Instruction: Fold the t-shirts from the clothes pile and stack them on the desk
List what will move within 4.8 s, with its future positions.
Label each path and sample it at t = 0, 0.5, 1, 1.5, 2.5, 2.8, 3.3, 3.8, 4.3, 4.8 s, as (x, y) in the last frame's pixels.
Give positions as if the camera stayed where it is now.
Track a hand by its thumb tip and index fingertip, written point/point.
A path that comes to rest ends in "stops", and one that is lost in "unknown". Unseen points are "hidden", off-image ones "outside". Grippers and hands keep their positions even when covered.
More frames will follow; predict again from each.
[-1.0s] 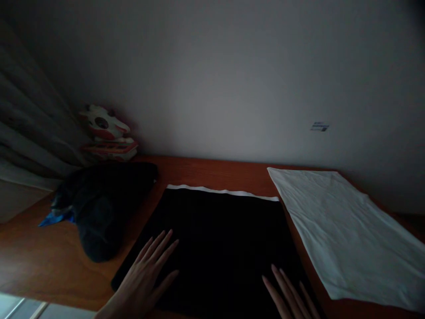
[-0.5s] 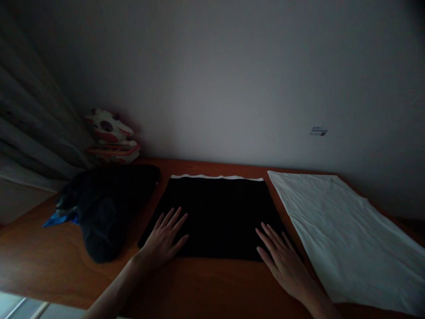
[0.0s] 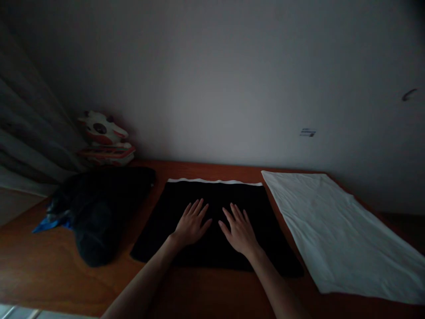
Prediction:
black t-shirt with white hem: (215, 222) (215, 222) (214, 247) (214, 247) (337, 216) (363, 228) (250, 192) stops
left hand: (209, 220)/(209, 205) (174, 223)/(174, 211) (160, 259)/(167, 234) unknown
right hand: (221, 221)/(224, 208) (254, 231)/(254, 218) (259, 258)/(259, 239) (254, 214)/(256, 211) (386, 223)/(398, 231) (376, 247)/(385, 253) (325, 245)/(324, 238) (225, 208)/(224, 208) (231, 203)/(235, 206) (237, 208)/(239, 214)

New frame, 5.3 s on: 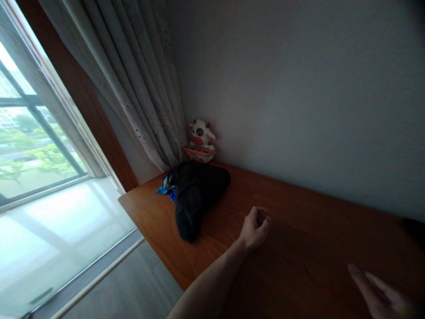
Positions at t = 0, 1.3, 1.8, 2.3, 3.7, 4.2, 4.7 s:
dark garment with grey lining: (193, 197) (193, 197) (191, 196) (200, 188) (297, 238) (306, 244) (307, 239)
left hand: (272, 218)/(267, 214) (256, 202)/(251, 201) (178, 177)/(171, 172) (211, 160)/(209, 162) (279, 209)/(271, 208) (293, 251)/(292, 246) (294, 233)/(286, 221)
right hand: (349, 268)/(352, 267) (338, 265)/(341, 276) (336, 263)/(340, 275) (337, 263)/(349, 283) (383, 271)/(389, 266) (353, 272)/(341, 256) (410, 271)/(423, 266)

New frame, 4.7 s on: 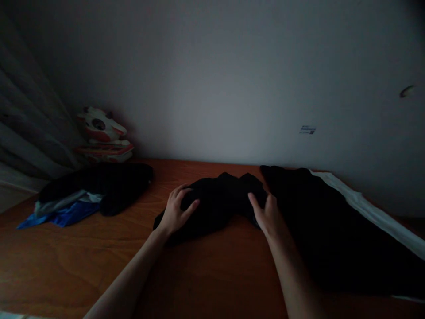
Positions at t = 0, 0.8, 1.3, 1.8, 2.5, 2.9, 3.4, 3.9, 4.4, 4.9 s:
dark garment with grey lining: (212, 202) (210, 204) (214, 227) (215, 216) (216, 221) (217, 220) (217, 215) (210, 208) stops
left hand: (196, 202)/(193, 195) (186, 190)/(187, 189) (207, 217)/(206, 206) (162, 180)/(163, 188) (200, 209)/(196, 207) (196, 206)/(196, 194) (190, 202)/(185, 208) (185, 197)/(182, 194) (188, 197)/(184, 198) (189, 237)/(188, 218)
right hand: (251, 195)/(259, 190) (233, 204)/(233, 194) (241, 201)/(227, 199) unknown

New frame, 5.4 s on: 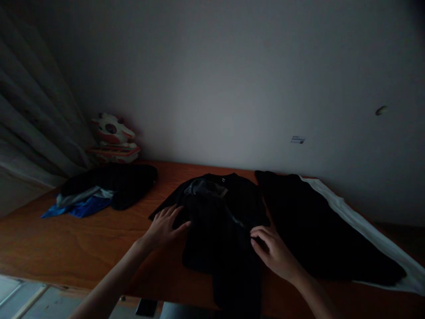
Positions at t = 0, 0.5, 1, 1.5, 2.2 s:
dark garment with grey lining: (218, 226) (219, 225) (218, 223) (198, 210) (210, 198)
left hand: (186, 221)/(182, 208) (165, 198)/(166, 192) (183, 215)/(189, 212) (163, 218)/(165, 223) (159, 204)/(161, 200)
right hand: (253, 239)/(251, 239) (262, 243)/(252, 228) (266, 235)/(260, 227) (270, 214)/(264, 215) (279, 213)/(281, 211)

